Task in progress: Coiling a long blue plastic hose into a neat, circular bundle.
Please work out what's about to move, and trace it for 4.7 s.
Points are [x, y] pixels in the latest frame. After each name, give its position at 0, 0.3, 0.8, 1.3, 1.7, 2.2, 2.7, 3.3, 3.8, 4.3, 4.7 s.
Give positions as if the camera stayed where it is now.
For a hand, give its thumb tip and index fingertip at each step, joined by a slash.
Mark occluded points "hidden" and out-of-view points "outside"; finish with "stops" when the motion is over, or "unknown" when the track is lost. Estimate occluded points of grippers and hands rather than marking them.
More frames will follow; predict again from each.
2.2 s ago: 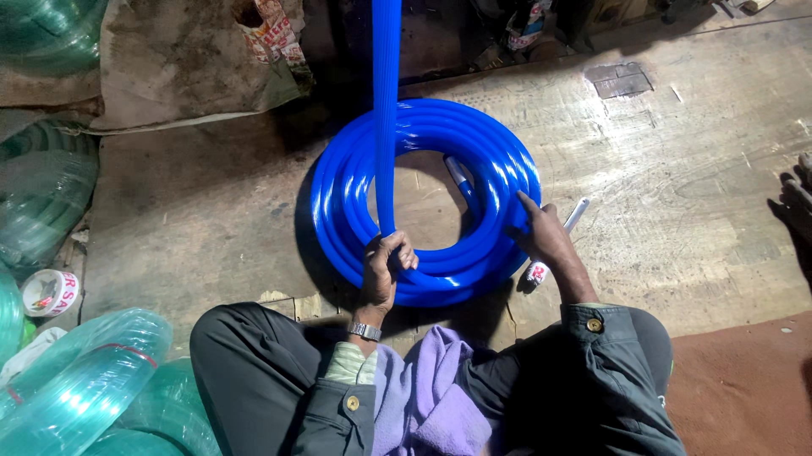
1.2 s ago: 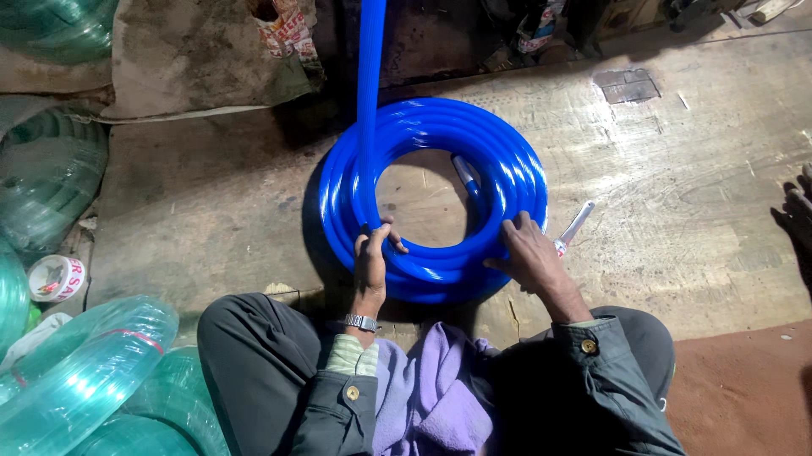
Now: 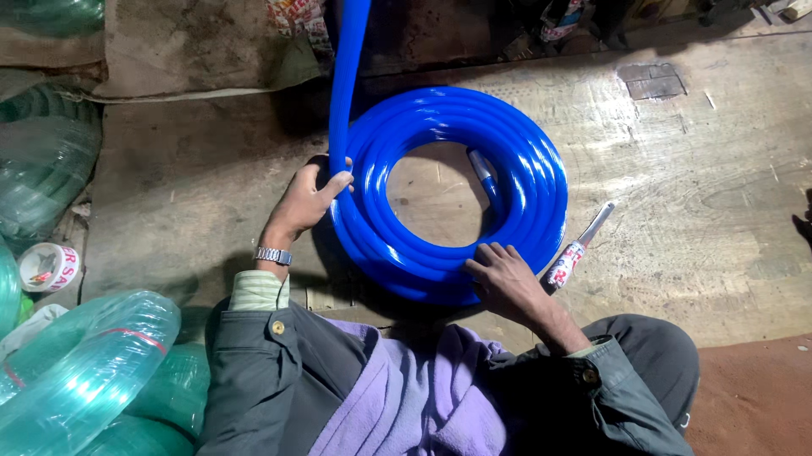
left hand: [355, 175]/[355, 164] [355, 176]/[341, 163] [361, 172]/[341, 161] [363, 171]/[339, 157] [363, 174]/[344, 156] [362, 177]/[345, 154] [360, 176]/[349, 149] [358, 172]/[366, 153] stops
right hand: [474, 288]/[470, 272] [449, 284]/[457, 277] [432, 281]/[429, 278] [429, 279]/[429, 279] [427, 277]/[428, 275] [427, 278]/[422, 276] [426, 278]/[424, 276] [435, 243]/[429, 227] outside outside [546, 11]/[557, 3]

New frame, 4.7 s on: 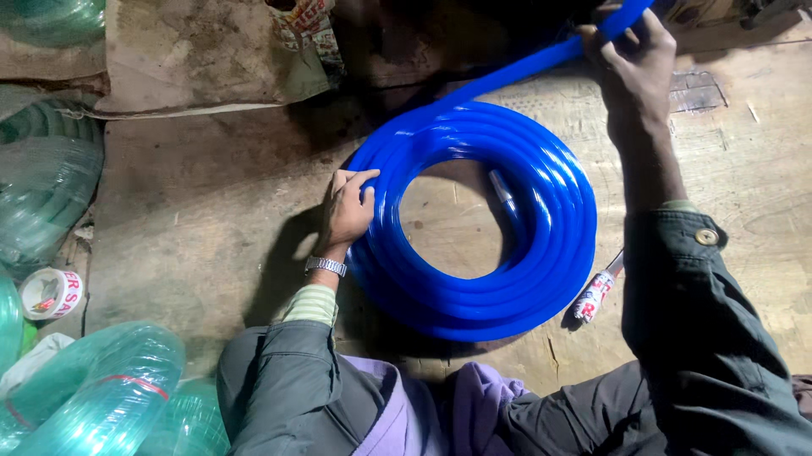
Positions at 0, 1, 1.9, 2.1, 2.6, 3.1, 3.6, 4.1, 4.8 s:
left hand: [368, 189]/[377, 172] [369, 190]/[378, 171] [370, 193]/[379, 171] [371, 193]/[379, 170] [371, 196]/[378, 172] [366, 198]/[374, 174] [372, 216]/[374, 185] [376, 237]/[368, 196] [387, 261]/[364, 214]
right hand: [581, 29]/[594, 20] [584, 81]/[591, 69] [571, 114]/[584, 97] [574, 121]/[587, 101] [571, 145]/[580, 124] [570, 166]/[576, 141] [618, 137]/[640, 111] [607, 198]/[629, 183] [586, 218]/[612, 208]

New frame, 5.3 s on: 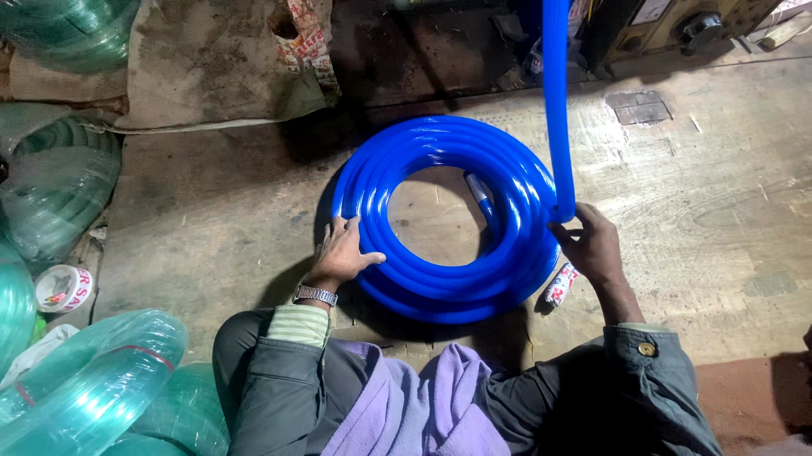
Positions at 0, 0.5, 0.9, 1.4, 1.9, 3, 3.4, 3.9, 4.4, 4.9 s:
left hand: [385, 256]/[358, 217] [380, 229]/[367, 203] [462, 131]/[450, 96] [545, 159]/[526, 119] [498, 220]/[501, 193] [462, 253]/[472, 236] [452, 259]/[462, 247] [434, 262]/[447, 254] [433, 259]/[446, 269] [429, 270]/[435, 292]
right hand: [548, 224]/[557, 204] [555, 243]/[560, 222] [552, 256]/[539, 238] [557, 235]/[550, 219] [542, 226]/[562, 220] [548, 230]/[562, 225] [540, 242]/[556, 221] [540, 253]/[554, 220] [537, 252]/[558, 225] [534, 268]/[560, 232]

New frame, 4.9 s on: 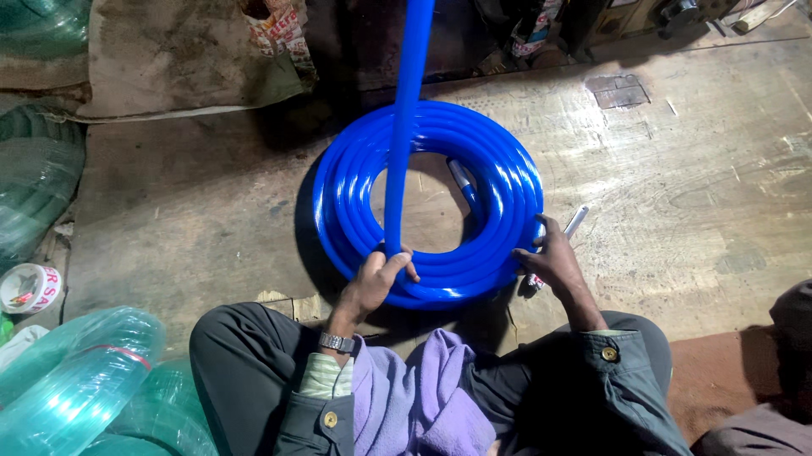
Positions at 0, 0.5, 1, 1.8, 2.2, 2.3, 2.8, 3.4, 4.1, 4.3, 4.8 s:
left hand: [410, 255]/[417, 277] [381, 239]/[383, 239] [379, 254]/[376, 245] [349, 246]/[336, 229] [324, 196]/[304, 191] [321, 202]/[315, 185] [330, 197]/[320, 188] [331, 186]/[314, 179] [334, 191]/[316, 172] stops
right hand: [515, 251]/[539, 215] [491, 295]/[489, 275] [487, 296]/[479, 279] [470, 297]/[463, 291] [451, 304]/[444, 292] [447, 305]/[438, 293] [453, 312]/[441, 295] [440, 310]/[431, 304] [393, 297]/[390, 297] [389, 293]/[385, 290] [382, 292]/[378, 287]

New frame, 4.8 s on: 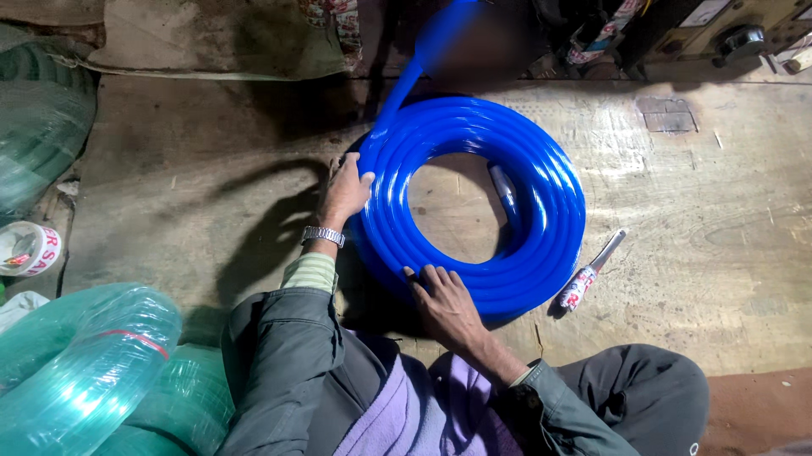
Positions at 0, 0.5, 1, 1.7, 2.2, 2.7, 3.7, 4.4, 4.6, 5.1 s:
left hand: [373, 175]/[357, 154] [372, 172]/[359, 153] [368, 177]/[377, 154] [368, 176]/[383, 155] [366, 180]/[381, 155] [363, 178]/[380, 155] [359, 174]/[365, 148] [372, 172]/[364, 159] stops
right hand: [420, 296]/[415, 291] [424, 248]/[420, 235] outside [587, 12]/outside [555, 46]/[567, 25] [561, 68]/[568, 46] [571, 91]/[583, 72] [576, 105]/[590, 87] [568, 116]/[582, 99] [571, 125]/[581, 116]

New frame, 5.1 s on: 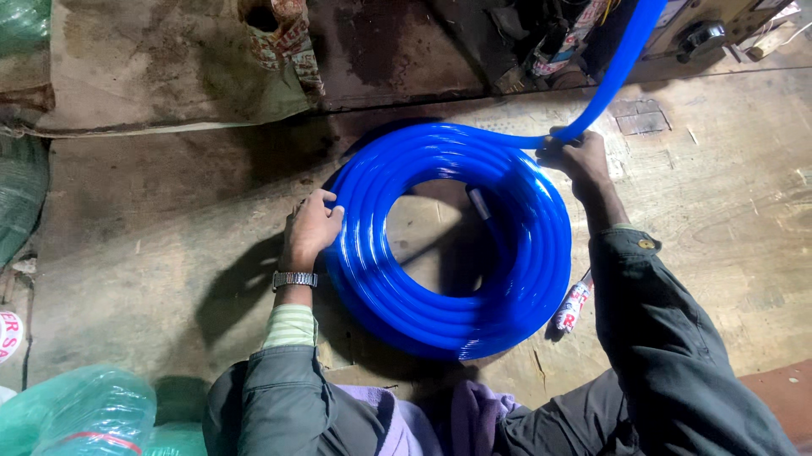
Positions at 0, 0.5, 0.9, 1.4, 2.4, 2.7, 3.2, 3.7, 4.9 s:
blue plastic hose: [448, 239] [446, 241] [446, 242] [448, 244] [449, 243] [450, 244] [455, 245] [454, 242] [500, 268]
left hand: [341, 210]/[336, 201] [326, 199]/[331, 192] [340, 205]/[339, 194] [347, 207]/[336, 206] [347, 213]/[351, 188] [346, 217]/[351, 189] [339, 213]/[341, 192] [371, 190]/[373, 197] [596, 246]/[599, 208]
right hand: [541, 142]/[550, 131] [558, 142]/[566, 143] [584, 137]/[595, 132] [597, 178]/[611, 164] [591, 218]/[612, 210] [587, 237]/[606, 225] [584, 250]/[600, 226] [596, 265]/[585, 241] [580, 243]/[592, 241]

